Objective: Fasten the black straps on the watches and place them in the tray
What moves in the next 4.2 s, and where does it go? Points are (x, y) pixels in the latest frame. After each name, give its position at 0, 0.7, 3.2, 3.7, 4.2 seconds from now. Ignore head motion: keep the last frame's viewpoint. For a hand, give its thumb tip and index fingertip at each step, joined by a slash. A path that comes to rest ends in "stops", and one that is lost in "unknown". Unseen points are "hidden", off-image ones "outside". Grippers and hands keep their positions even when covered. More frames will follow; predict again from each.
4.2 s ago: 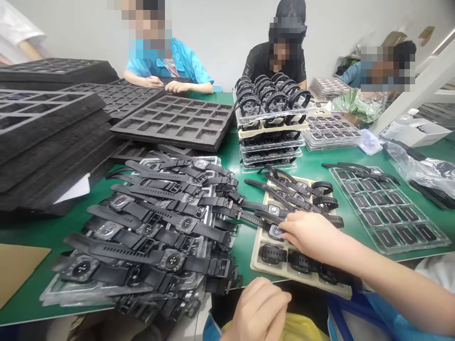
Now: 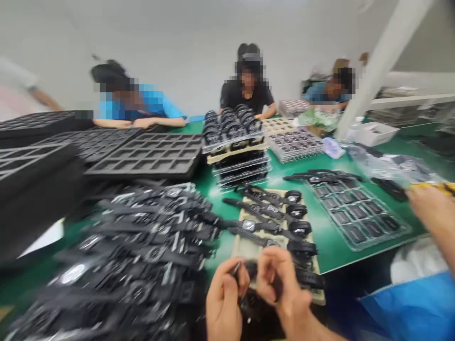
black smartwatch with strap: (252, 272) (253, 287) hidden hidden (252, 305)
left hand: (229, 276)/(238, 269) (236, 296)/(251, 276) unknown
right hand: (285, 280)/(260, 258) (259, 267)/(258, 291) unknown

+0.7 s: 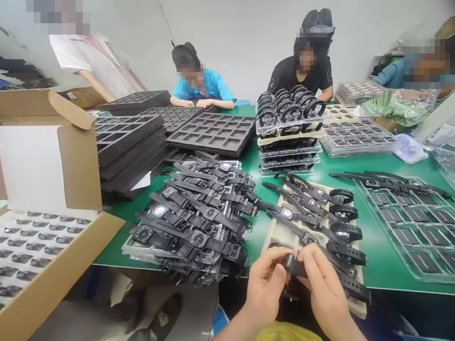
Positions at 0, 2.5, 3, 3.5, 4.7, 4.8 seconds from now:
black smartwatch with strap: (295, 265) hidden hidden (293, 280) (284, 263) (294, 268)

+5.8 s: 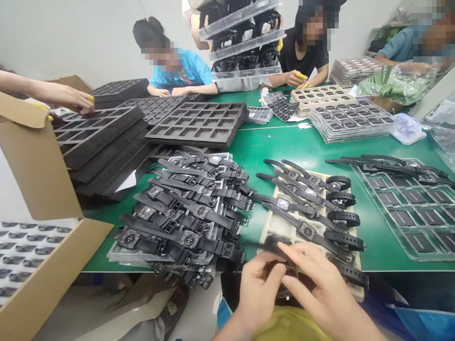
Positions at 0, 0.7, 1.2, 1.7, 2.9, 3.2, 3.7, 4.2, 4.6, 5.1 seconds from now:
black smartwatch with strap: (283, 263) (290, 275) (289, 269) (293, 260) (296, 268) (296, 269) (293, 269) (293, 266) (295, 267) (297, 270)
left hand: (284, 262)/(289, 259) (273, 291)/(274, 251) (287, 282)/(293, 277) (291, 274)/(294, 255) (290, 284)/(285, 252) (296, 283)/(294, 261) (290, 276)/(286, 252) (289, 273)/(286, 257) (292, 273)/(291, 259) (290, 276)/(295, 258)
right hand: (288, 272)/(276, 247) (290, 272)/(289, 280) unknown

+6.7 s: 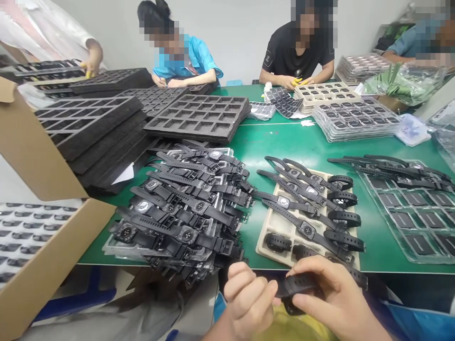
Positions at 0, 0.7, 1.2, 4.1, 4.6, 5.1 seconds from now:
black smartwatch with strap: (297, 290) (282, 221) stops
black smartwatch with strap: (308, 230) (311, 230) (313, 230) (283, 258) (270, 261) (278, 261)
left hand: (268, 285)/(276, 283) (255, 280)/(265, 286) (260, 283)/(270, 292) (269, 266)/(279, 245) (251, 260)/(267, 248) (275, 267)/(285, 247)
right hand: (293, 293)/(289, 281) (282, 221)/(275, 217) (306, 227)/(312, 231) unknown

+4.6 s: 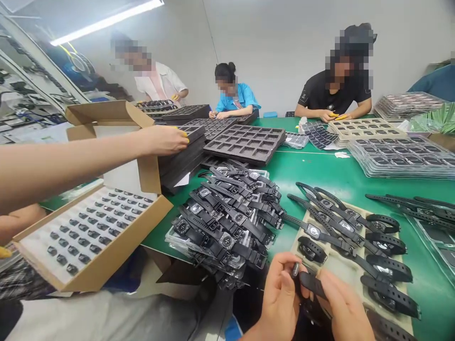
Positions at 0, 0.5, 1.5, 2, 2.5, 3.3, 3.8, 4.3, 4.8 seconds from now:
black smartwatch with strap: (303, 282) (312, 286) (327, 308) (329, 305) (327, 288) (333, 287) (331, 287) (330, 289) (307, 292)
left hand: (286, 274)/(301, 269) (309, 289)/(317, 274) (319, 299)/(339, 331) (324, 308)/(346, 339) (317, 303)/(326, 284) (318, 304)/(329, 295) (318, 308)/(327, 299) (317, 308)/(325, 297) (297, 275)/(299, 281)
right hand: (319, 283)/(309, 282) (312, 276)/(310, 306) (327, 250)/(328, 274) (326, 247)/(327, 270) (321, 293)/(315, 286) (335, 280)/(330, 301) (331, 278)/(331, 307) (328, 279)/(330, 312) (318, 303)/(308, 278)

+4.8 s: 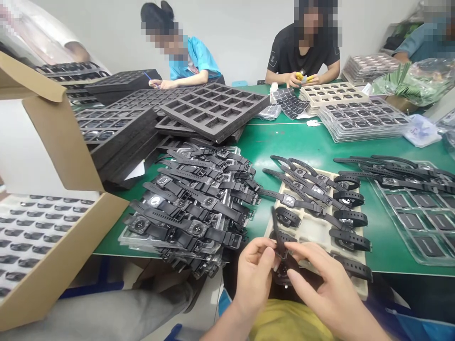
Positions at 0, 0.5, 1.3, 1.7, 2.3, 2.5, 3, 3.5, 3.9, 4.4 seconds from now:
black smartwatch with strap: (282, 260) (294, 263) (299, 273) (303, 272) (297, 266) (302, 262) (297, 268) (302, 270) (314, 282) (323, 225)
left hand: (272, 249)/(275, 252) (281, 262)/(290, 247) (303, 283)/(300, 267) (299, 279)/(298, 262) (297, 269)/(299, 252) (297, 269)/(290, 244) (295, 270)/(298, 255) (294, 267)/(296, 268) (287, 275)/(297, 285) (282, 274)/(293, 284)
right hand: (293, 267)/(283, 248) (292, 273)/(293, 275) (315, 268)/(300, 258) (323, 263)/(310, 265) (306, 264)/(293, 258) (313, 258)/(304, 253) (304, 265)/(292, 263) (301, 261)/(292, 253) (296, 278)/(299, 275) (317, 225)/(311, 221)

